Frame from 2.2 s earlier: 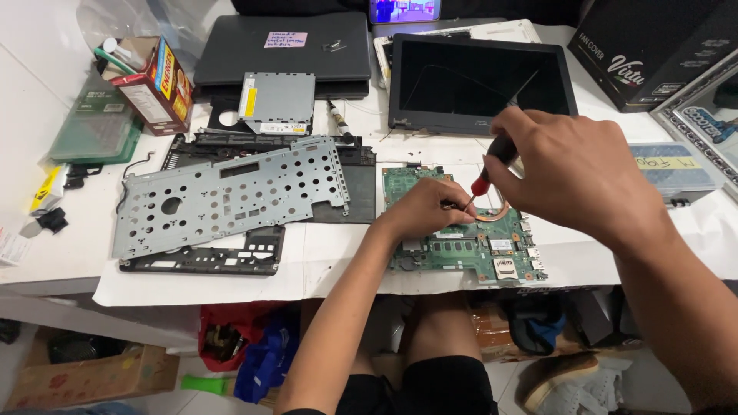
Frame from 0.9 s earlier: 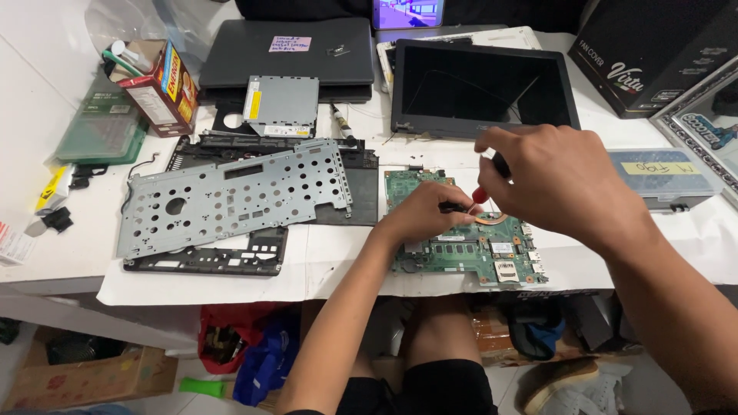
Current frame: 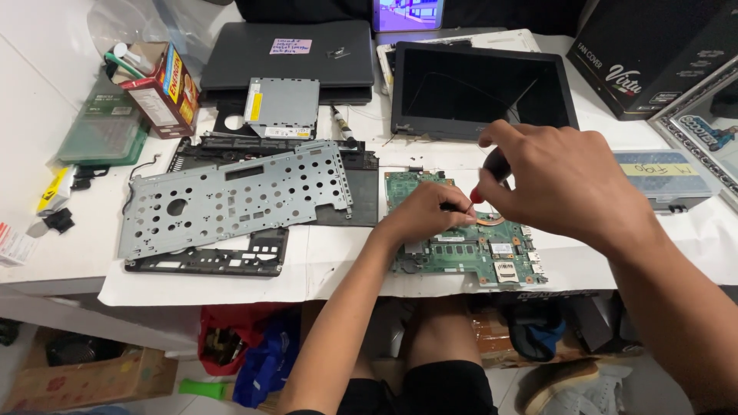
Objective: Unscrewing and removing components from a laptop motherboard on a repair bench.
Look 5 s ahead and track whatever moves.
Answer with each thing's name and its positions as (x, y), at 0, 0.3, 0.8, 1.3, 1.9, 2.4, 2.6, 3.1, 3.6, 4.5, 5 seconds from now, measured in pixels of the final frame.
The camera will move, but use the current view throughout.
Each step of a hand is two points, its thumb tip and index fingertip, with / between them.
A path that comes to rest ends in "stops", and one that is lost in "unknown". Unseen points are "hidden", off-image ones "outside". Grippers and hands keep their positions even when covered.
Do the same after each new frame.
red and black screwdriver: (487, 181) (489, 181) (493, 174) (498, 174) (501, 175) (499, 177) (500, 177) (502, 177) (499, 174) (501, 163) (520, 143)
left hand: (474, 222)/(474, 225) (478, 226)/(460, 225) (477, 221)/(467, 220) (466, 209)/(473, 210) (461, 209)/(473, 210) (461, 211)/(472, 211) (459, 205)/(469, 204) (446, 224)/(441, 205) (443, 217)/(442, 210) (442, 213)/(438, 211) (435, 203)/(432, 199)
right hand: (483, 170)/(489, 145) (465, 169)/(498, 140) (489, 153)/(516, 145) (496, 152)/(525, 149) (500, 152)/(528, 152) (497, 154)/(528, 150) (498, 154)/(527, 146) (498, 154)/(532, 153) (500, 147)/(533, 149) (512, 133)/(530, 136) (549, 112)/(553, 125)

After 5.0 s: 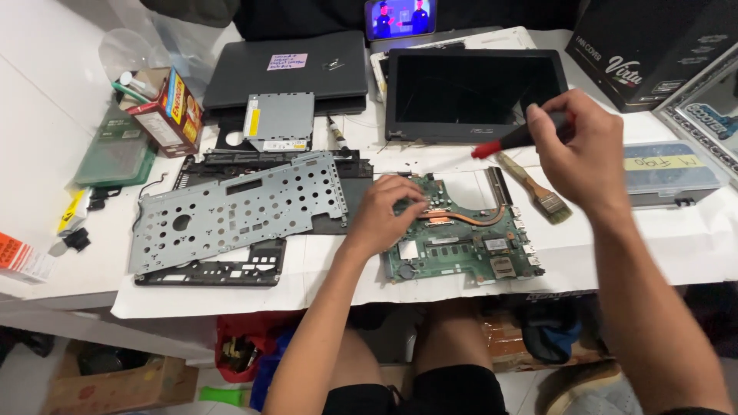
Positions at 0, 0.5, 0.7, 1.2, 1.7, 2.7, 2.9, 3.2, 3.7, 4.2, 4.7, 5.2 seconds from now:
red and black screwdriver: (505, 143) (492, 152) (508, 142) (503, 145) (504, 145) (502, 143) (501, 143) (500, 145) (469, 155) (436, 158) (423, 150) (419, 147)
copper heat pipe heatsink: (481, 222) (481, 222) (481, 222) (481, 222) (481, 222) (481, 222) (481, 222) (481, 222) (481, 222) (481, 222) (461, 217) (462, 216)
left hand: (427, 206)/(425, 202) (403, 173)/(400, 170) (402, 165)/(401, 161) (400, 161)/(406, 157) (395, 165)/(406, 159) (386, 171)/(413, 157) (382, 176)/(415, 158) (392, 163)/(412, 151) (443, 169)/(440, 154) (408, 143)/(405, 157) (394, 133)/(390, 154) (394, 132)/(390, 151)
right hand: (532, 110)/(538, 123) (527, 138)/(524, 137) (548, 133)/(541, 133) (542, 131)/(535, 133) (543, 130)/(537, 131) (537, 128)/(536, 135) (536, 128)/(535, 135) (535, 128)/(531, 132) (498, 144)/(494, 136) (470, 207)/(474, 183) (465, 224)/(468, 216) (461, 228)/(476, 220)

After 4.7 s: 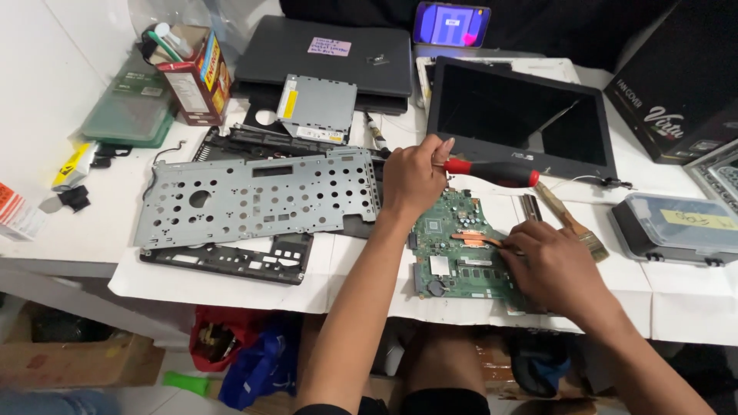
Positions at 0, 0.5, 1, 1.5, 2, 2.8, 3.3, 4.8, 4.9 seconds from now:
red and black screwdriver: (474, 168) (469, 164) (470, 164) (465, 167) (460, 168) (467, 171) (493, 128) (533, 158) (527, 160)
copper heat pipe heatsink: (498, 243) (501, 241) (524, 232) (561, 249) (573, 144) (580, 143) stops
left hand: (447, 145)/(438, 165) (448, 144)/(435, 162) (438, 145)/(433, 162) (437, 147)/(431, 166) (436, 145)/(429, 162) (445, 145)/(432, 162) (450, 147)/(439, 143) (442, 260)/(437, 248) (447, 275)/(436, 253)
right hand: (502, 251)/(505, 243) (496, 254)/(513, 248) (524, 236)/(520, 225) (556, 257)/(548, 256) (562, 148)/(555, 150) (536, 134)/(524, 130) (508, 116)/(509, 111) (534, 123)/(533, 138) (528, 131)/(531, 138)

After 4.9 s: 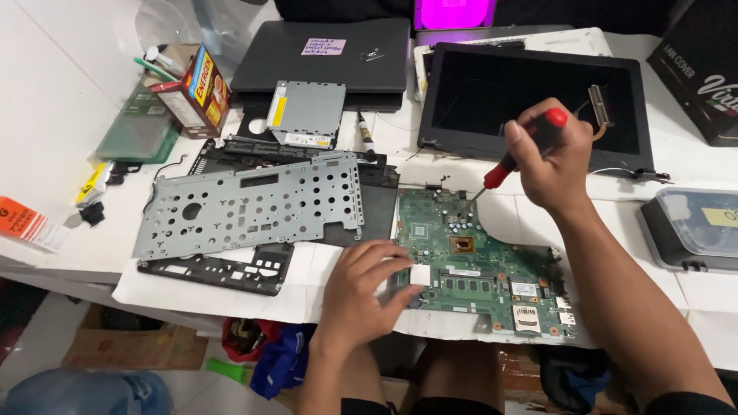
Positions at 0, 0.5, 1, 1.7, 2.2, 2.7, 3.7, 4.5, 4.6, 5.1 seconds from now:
red and black screwdriver: (514, 159) (478, 164) (480, 197) (473, 206) (474, 207) (448, 207) (429, 215) (435, 230) (435, 231) (418, 231)
left hand: (423, 289)/(415, 264) (427, 312)/(414, 263) (434, 306)/(422, 265) (435, 304)/(422, 264) (434, 304)/(421, 263) (433, 305)/(423, 264) (426, 293)/(414, 268) (425, 295)/(411, 269) stops
right hand: (512, 127)/(520, 134) (483, 131)/(492, 132) (481, 171)/(487, 163) (473, 182)/(480, 175) (476, 186)/(482, 177) (440, 202)/(452, 182) (408, 192)/(454, 192) (440, 228)/(436, 216) (418, 246)/(442, 220) (394, 243)/(432, 208)

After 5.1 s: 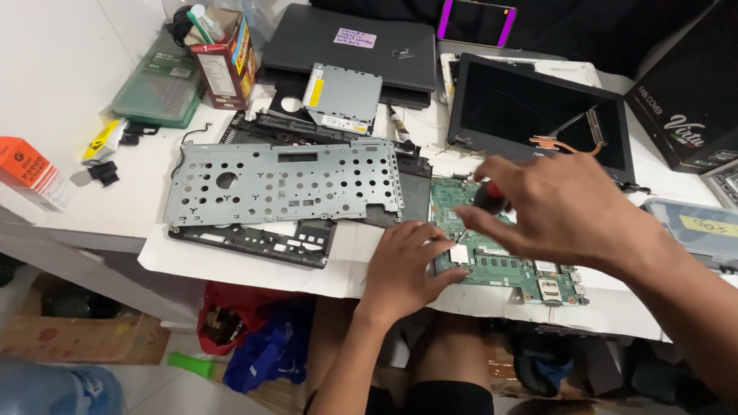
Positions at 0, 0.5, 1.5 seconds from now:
red and black screwdriver: (482, 207) (500, 205) (509, 205)
right hand: (463, 216)/(493, 189) (498, 203)/(512, 174) (500, 195)/(518, 168)

